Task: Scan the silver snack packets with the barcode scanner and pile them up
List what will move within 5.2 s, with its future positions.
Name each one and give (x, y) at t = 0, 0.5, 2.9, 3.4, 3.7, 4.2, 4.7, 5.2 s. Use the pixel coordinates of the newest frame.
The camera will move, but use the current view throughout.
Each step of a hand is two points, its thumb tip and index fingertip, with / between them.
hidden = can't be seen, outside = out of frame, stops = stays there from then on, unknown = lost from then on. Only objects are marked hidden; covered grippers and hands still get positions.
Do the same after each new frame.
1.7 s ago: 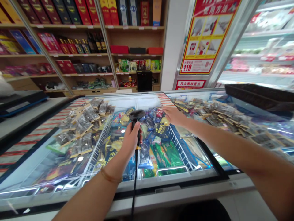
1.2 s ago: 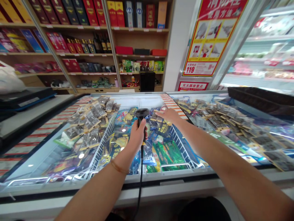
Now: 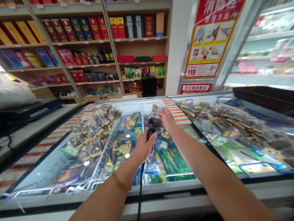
black barcode scanner: (153, 128) (133, 125) (146, 128) (153, 129) (154, 130) (152, 128) (87, 131) (33, 153)
silver snack packet: hidden hidden (173, 107) (156, 113) (156, 112) (157, 112) (138, 113) (94, 118)
left hand: (159, 132)/(154, 135) (137, 121)/(136, 129) (151, 128)/(148, 134) (159, 134)/(154, 138) (161, 135)/(155, 139) (158, 132)/(152, 138) (91, 124)/(95, 133) (36, 144)/(47, 151)
right hand: (157, 109)/(156, 107) (156, 110)/(156, 109) (174, 107)/(174, 107) (157, 112)/(156, 112) (156, 112)/(156, 113) (157, 111)/(157, 113) (139, 114)/(140, 113) (95, 117)/(95, 114)

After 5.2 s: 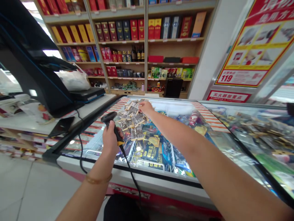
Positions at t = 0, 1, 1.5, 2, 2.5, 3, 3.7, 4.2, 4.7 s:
black barcode scanner: (110, 123) (198, 123) (192, 124) (193, 125) (199, 129) (203, 129) (205, 128) (191, 122) (131, 119)
silver snack packet: hidden hidden hidden (219, 114) (197, 115) (195, 113) (197, 113) (198, 113) (157, 110)
left hand: (114, 118)/(115, 125) (207, 120)/(197, 127) (201, 123)/(191, 129) (202, 124)/(192, 130) (209, 130)/(198, 135) (213, 133)/(200, 137) (214, 133)/(201, 137) (200, 121)/(190, 128) (137, 114)/(135, 122)
right hand: (136, 107)/(136, 104) (267, 126)/(274, 124) (262, 125)/(287, 125) (218, 106)/(215, 111) (199, 110)/(199, 110) (196, 114)/(196, 113) (199, 112)/(197, 111) (198, 113)/(201, 111) (159, 110)/(158, 109)

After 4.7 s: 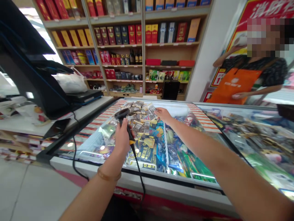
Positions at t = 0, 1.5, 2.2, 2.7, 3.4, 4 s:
black barcode scanner: (123, 120) (185, 124) (178, 123) (184, 125) (193, 129) (182, 123)
silver snack packet: hidden hidden (184, 124) (186, 120) (189, 114) (191, 116)
left hand: (128, 116)/(127, 123) (192, 125)/(184, 130) (186, 123)/(179, 129) (191, 126)/(183, 132) (201, 133)/(191, 137) (189, 123)/(183, 129)
right hand: (153, 112)/(152, 110) (242, 128)/(244, 130) (184, 117)/(190, 122) unknown

